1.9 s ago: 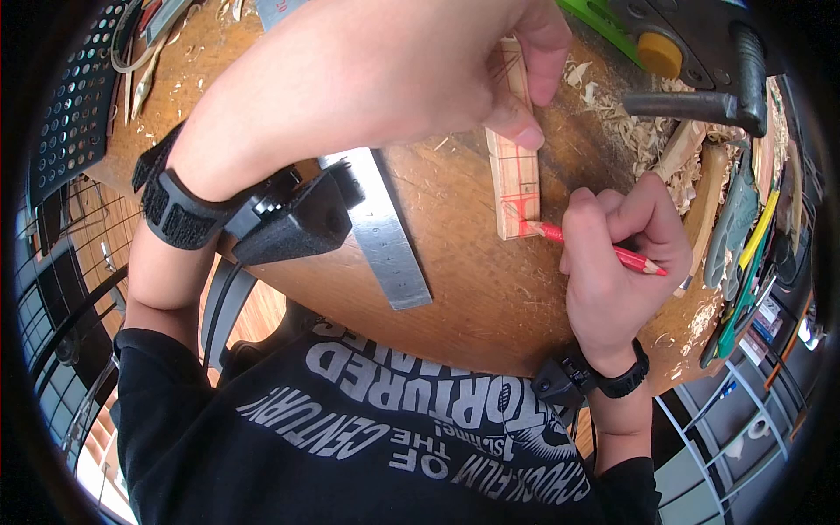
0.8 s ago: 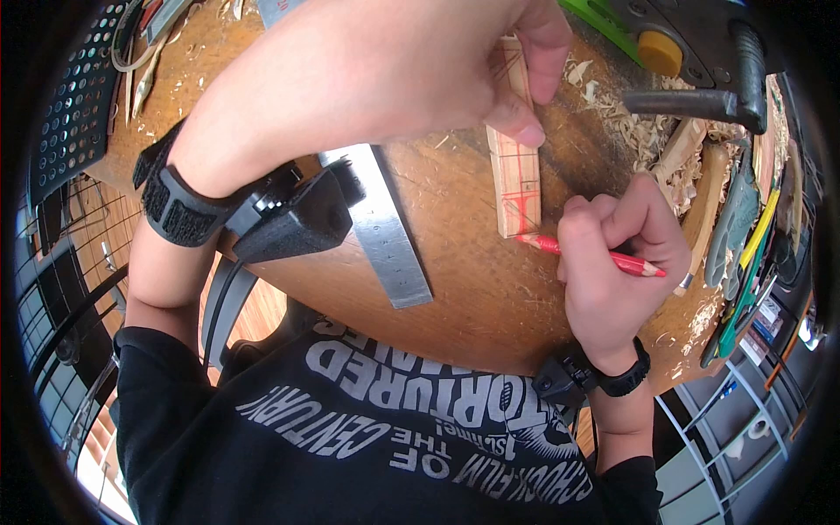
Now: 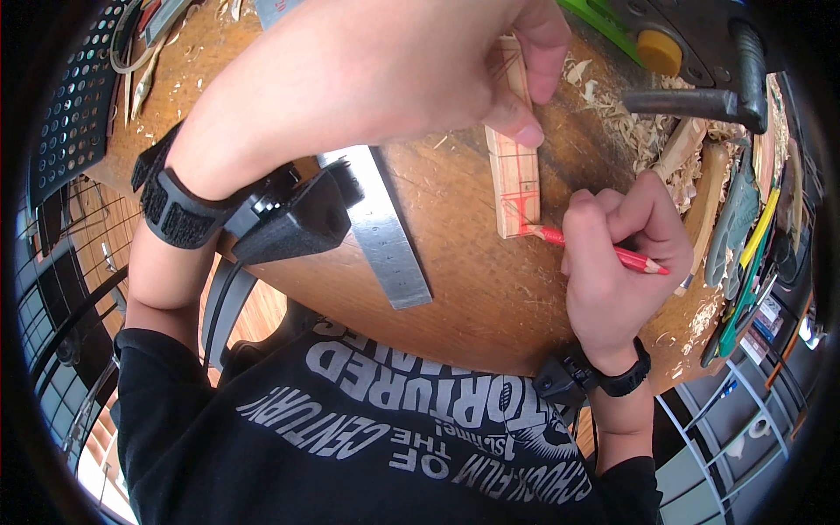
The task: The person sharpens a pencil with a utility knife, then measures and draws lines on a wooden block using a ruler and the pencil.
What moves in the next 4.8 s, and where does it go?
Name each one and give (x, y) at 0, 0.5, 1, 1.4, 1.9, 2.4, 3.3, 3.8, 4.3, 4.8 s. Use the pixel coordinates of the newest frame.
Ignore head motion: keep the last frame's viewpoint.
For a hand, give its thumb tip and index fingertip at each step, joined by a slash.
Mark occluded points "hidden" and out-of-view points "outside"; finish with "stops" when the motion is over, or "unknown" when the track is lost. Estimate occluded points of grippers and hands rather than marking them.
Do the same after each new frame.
red pencil: (597, 249) (598, 249) (588, 258) (585, 259) (588, 257) (593, 254) (602, 240) (581, 248) stops
right hand: (570, 198)/(611, 253) (570, 198)/(615, 252) (571, 199)/(611, 250) (570, 196)/(608, 250) (573, 196)/(610, 249) (576, 197)/(613, 246) (564, 178)/(618, 222) (553, 191)/(603, 242) (543, 196)/(596, 244) (545, 193)/(593, 238)

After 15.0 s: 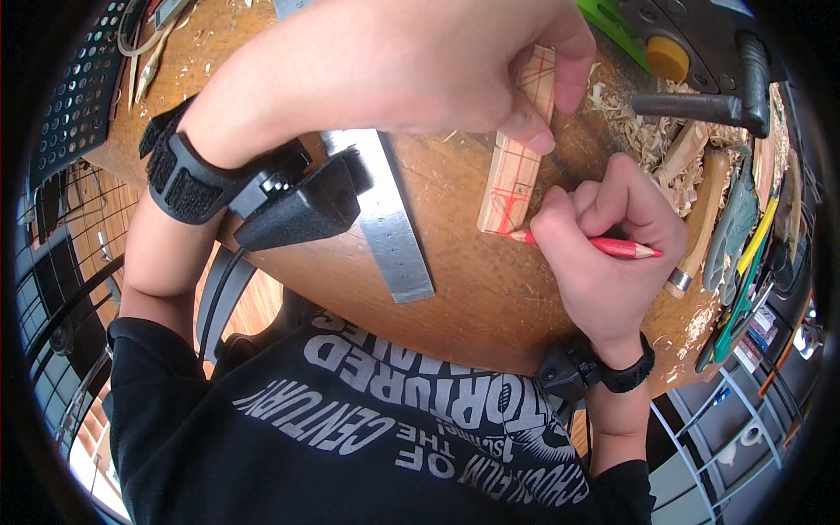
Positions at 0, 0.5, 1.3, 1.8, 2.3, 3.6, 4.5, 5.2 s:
red pencil: (584, 244) (581, 246) (639, 223) (601, 242) (608, 242) hidden (595, 240) (593, 243)
left hand: (534, 139)/(577, 96) (533, 134)/(575, 96) (528, 129)/(554, 90) (541, 132)/(568, 93) (538, 133)/(563, 94) (549, 149)/(576, 106) (557, 150)/(574, 99) (553, 139)/(576, 97)
right hand: (550, 195)/(601, 238) (548, 197)/(598, 241) (592, 177)/(643, 208) (549, 192)/(599, 232) (552, 198)/(600, 225) unknown

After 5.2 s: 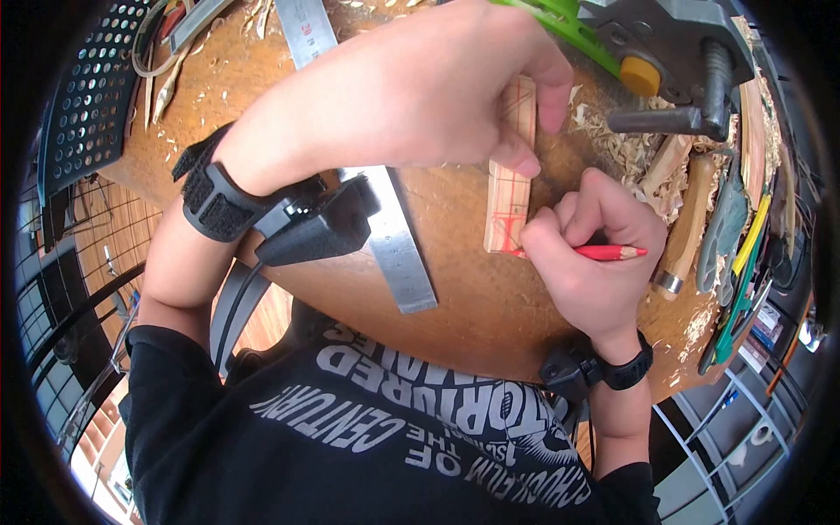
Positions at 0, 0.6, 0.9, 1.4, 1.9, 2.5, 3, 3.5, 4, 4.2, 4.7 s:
small wooden block with red lines: (512, 165) (512, 172) (506, 175) (494, 195) (486, 200) stops
red pencil: (577, 252) (644, 244) (636, 262) (621, 258) (612, 261) (605, 257) (606, 256) (604, 257) (604, 257) (604, 256) (646, 233)
left hand: (535, 161)/(555, 121) (515, 154)/(526, 107) (511, 163)/(501, 110) (496, 176)/(473, 133) (485, 182)/(461, 142) stops
right hand: (536, 212)/(582, 248) (601, 183)/(633, 229) (612, 202)/(645, 237) (591, 209)/(626, 259) (588, 215)/(620, 262) (578, 213)/(614, 256) (581, 212)/(614, 254) (581, 215)/(615, 256) (580, 215)/(614, 254) (581, 215)/(613, 253) (612, 179)/(642, 224)

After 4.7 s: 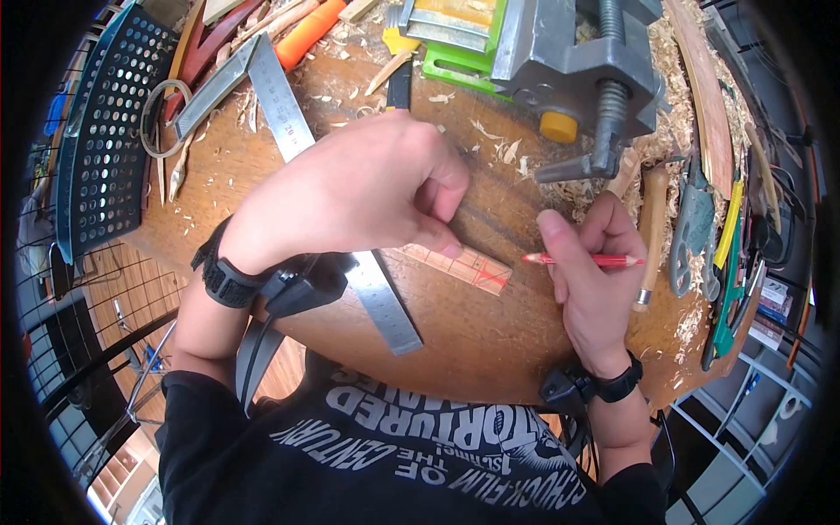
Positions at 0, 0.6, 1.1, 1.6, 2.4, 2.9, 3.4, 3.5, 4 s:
small wooden block with red lines: (442, 257) (437, 250) (455, 218) (461, 215) stops
red pencil: (585, 260) (600, 271) (592, 261) (584, 269) (552, 263) (549, 260) stops
left hand: (444, 243)/(419, 218) (426, 274)/(473, 236) (444, 240)/(484, 221) (447, 233)/(487, 217) (449, 230)/(489, 221) stops
right hand: (546, 221)/(582, 252) (566, 218)/(593, 256) (558, 217)/(592, 253) (545, 229)/(587, 253) (520, 229)/(559, 260) unknown

